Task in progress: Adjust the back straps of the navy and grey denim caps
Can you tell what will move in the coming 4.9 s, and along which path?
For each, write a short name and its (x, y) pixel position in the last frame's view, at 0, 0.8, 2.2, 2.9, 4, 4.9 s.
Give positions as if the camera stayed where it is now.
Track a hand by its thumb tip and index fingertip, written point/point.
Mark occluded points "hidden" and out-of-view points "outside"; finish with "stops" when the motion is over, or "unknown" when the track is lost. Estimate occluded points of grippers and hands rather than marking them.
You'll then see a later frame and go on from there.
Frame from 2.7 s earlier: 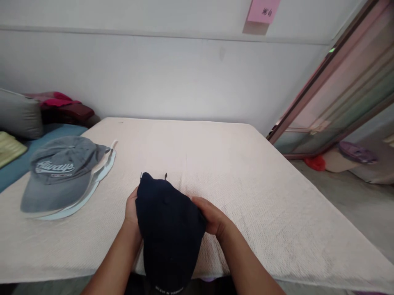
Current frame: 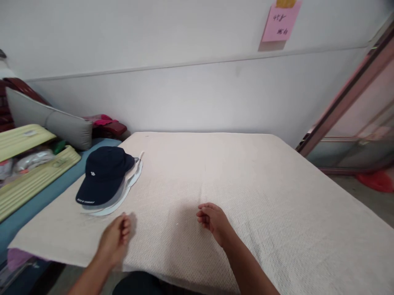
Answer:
left hand: (130, 214)/(125, 221) (209, 203)/(208, 213) (191, 200)/(194, 216) (175, 191)/(194, 216) (165, 189)/(188, 214) (99, 204)/(104, 201)
right hand: (203, 209)/(200, 208) (221, 210)/(222, 214) (207, 206)/(208, 216) (284, 195)/(243, 210) (293, 195)/(247, 212) (198, 217)/(193, 220)

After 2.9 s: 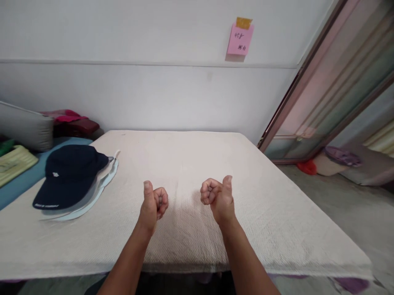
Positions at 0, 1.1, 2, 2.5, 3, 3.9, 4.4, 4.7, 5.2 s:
navy baseball cap: (69, 175) (69, 175) (69, 175) (68, 173) (64, 165) (179, 193) (161, 216) (151, 220) (148, 232)
left hand: (147, 181)/(165, 203) (136, 179)/(160, 201) (65, 207)/(71, 204) (73, 199)/(72, 203) (73, 186)/(74, 192) (156, 208)/(169, 206) (139, 198)/(146, 194) (130, 191)/(146, 195) (141, 195)/(142, 195)
right hand: (231, 176)/(205, 192) (235, 174)/(207, 192) (173, 207)/(169, 210) (167, 211)/(164, 216) (167, 211)/(164, 216) (201, 180)/(193, 178) (183, 219)/(172, 207) (175, 237)/(160, 226) (181, 214)/(167, 210)

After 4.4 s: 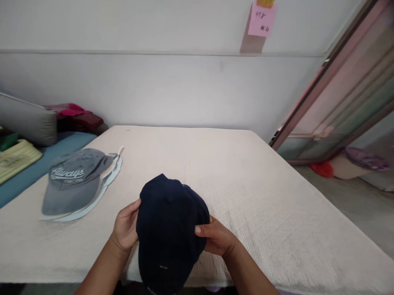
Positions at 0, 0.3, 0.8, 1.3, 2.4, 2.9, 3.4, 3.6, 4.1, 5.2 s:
navy baseball cap: (171, 229) (158, 234) (154, 249) (176, 247) (189, 252) (186, 254) (187, 253) (187, 254) (187, 254) (187, 259)
left hand: (144, 203)/(151, 198) (134, 194)/(152, 200) (146, 199)/(147, 199) (172, 204)/(173, 204) (182, 205)/(184, 207) (181, 208)/(185, 209) (182, 207)/(186, 209) (183, 207)/(188, 209) (182, 208)/(186, 206) (188, 213)/(190, 219)
right hand: (196, 233)/(182, 215) (188, 255)/(168, 238) (193, 227)/(175, 218) (215, 188)/(214, 187) (198, 199)/(197, 204) (196, 199)/(199, 205) (195, 204)/(195, 210) (194, 205)/(191, 212) (195, 206)/(195, 214) (196, 213)/(199, 220)

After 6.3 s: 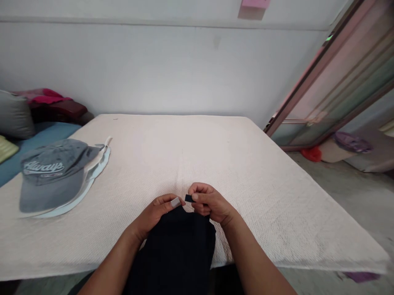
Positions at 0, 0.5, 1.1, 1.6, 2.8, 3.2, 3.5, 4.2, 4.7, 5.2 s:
left hand: (179, 202)/(183, 203) (179, 203)/(182, 203) (182, 207)/(186, 208) (183, 206)/(186, 208) (179, 198)/(179, 208) (177, 199)/(174, 207) (178, 202)/(175, 208) (179, 206)/(177, 202) (183, 211)/(176, 205) (178, 204)/(177, 210)
right hand: (192, 196)/(192, 196) (187, 200)/(188, 202) (188, 206)/(190, 206) (188, 205)/(189, 204) (182, 200)/(176, 198) (189, 199)/(191, 201) (187, 200)/(191, 202) (186, 200)/(190, 203) (182, 205)/(179, 200) (181, 204)/(179, 201)

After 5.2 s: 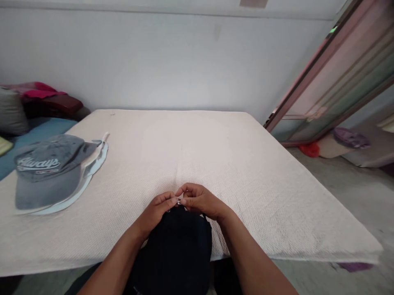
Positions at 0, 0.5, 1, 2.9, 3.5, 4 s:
navy baseball cap: (175, 249) (175, 248) (174, 248) (169, 188) (252, 133) (258, 147)
left hand: (178, 200)/(176, 206) (181, 203)/(178, 202) (179, 198)/(181, 204) (142, 178)/(144, 165) (178, 184)/(181, 180) (171, 182)/(175, 180)
right hand: (180, 200)/(178, 197) (185, 198)/(181, 195) (183, 199)/(182, 195) (209, 204)/(198, 198) (272, 149)/(271, 145) (271, 162)/(279, 160)

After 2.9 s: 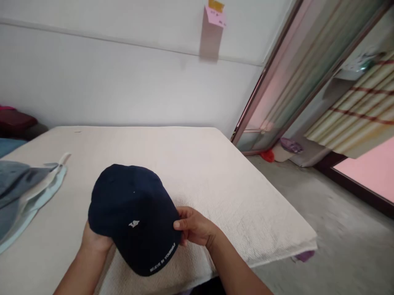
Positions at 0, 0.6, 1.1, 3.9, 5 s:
navy baseball cap: (133, 215) (217, 148) (224, 159) (211, 155) (211, 155)
grey denim cap: (15, 190) (15, 190) (15, 190) (137, 224) (135, 252)
left hand: (107, 204)/(110, 189) (148, 206)/(152, 201) (141, 205)/(146, 202) (93, 238)/(115, 231) (118, 229)/(127, 202)
right hand: (175, 225)/(167, 220) (232, 162)/(231, 158) (234, 173)/(241, 170) (162, 199)/(158, 194) (166, 202)/(159, 193)

